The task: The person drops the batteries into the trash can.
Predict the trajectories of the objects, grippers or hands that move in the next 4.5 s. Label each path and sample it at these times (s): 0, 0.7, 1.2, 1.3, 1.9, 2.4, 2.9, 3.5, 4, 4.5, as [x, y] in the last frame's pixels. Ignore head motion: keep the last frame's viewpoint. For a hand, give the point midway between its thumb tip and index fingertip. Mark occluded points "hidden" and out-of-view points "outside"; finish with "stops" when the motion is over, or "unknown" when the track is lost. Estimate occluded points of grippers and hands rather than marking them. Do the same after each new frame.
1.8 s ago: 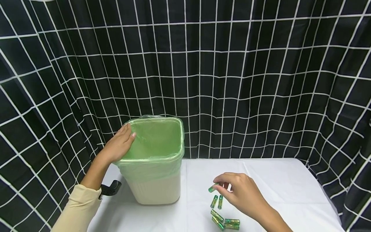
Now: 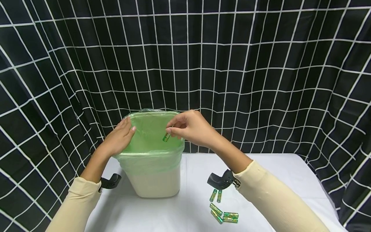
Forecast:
right hand: [177, 130] [174, 128] [183, 135] [185, 138] [198, 156] [210, 173] [218, 189] [226, 197] [233, 200] [237, 203]

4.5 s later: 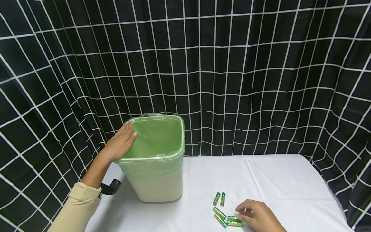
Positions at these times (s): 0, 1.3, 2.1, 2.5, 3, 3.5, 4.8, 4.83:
green and gold battery: [235, 218] [234, 216] [232, 212] [229, 209] [224, 200] [217, 192] [200, 174] [199, 173]
right hand: [240, 206] [239, 209] [239, 204] [235, 201] [231, 193] [226, 187] [209, 169] [209, 168]

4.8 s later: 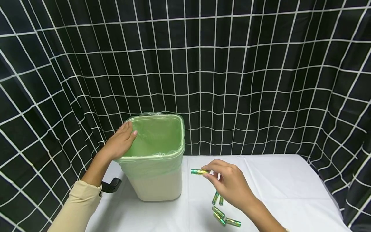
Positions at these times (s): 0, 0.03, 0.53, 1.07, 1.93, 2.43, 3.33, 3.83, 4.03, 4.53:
green and gold battery: [200, 172] [199, 171] [190, 164] [178, 155] [155, 143] [152, 145] hidden hidden hidden hidden
right hand: [209, 168] [208, 167] [201, 161] [189, 153] [169, 141] [164, 140] [183, 145] [194, 155] [199, 159] [209, 172]

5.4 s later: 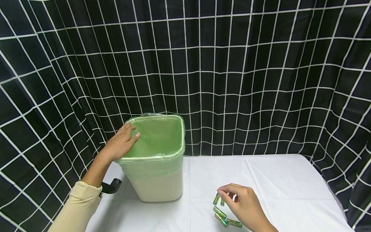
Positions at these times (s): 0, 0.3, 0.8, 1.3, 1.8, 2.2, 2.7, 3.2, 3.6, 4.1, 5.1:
green and gold battery: [234, 223] [234, 223] [234, 223] [234, 223] [234, 223] [235, 222] [235, 218] [232, 212] [228, 208] [219, 201] [202, 187]
right hand: [223, 185] [229, 186] [237, 190] [237, 201] [237, 210] [239, 214] [239, 211] [236, 205] [232, 202] [224, 196] [210, 182]

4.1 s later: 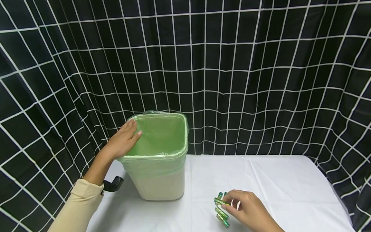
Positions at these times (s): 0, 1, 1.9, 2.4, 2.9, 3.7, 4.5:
green and gold battery: [222, 202] [206, 188] [192, 177] [182, 169] [171, 154] [159, 143] hidden
right hand: [226, 197] [213, 183] [201, 174] [191, 165] [181, 153] [170, 142] [175, 141]

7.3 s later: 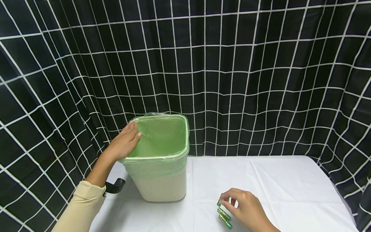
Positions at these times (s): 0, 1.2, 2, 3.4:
green and gold battery: [224, 213] [224, 213] [223, 216] [216, 208]
right hand: [225, 193] [229, 206] [231, 209] [225, 201]

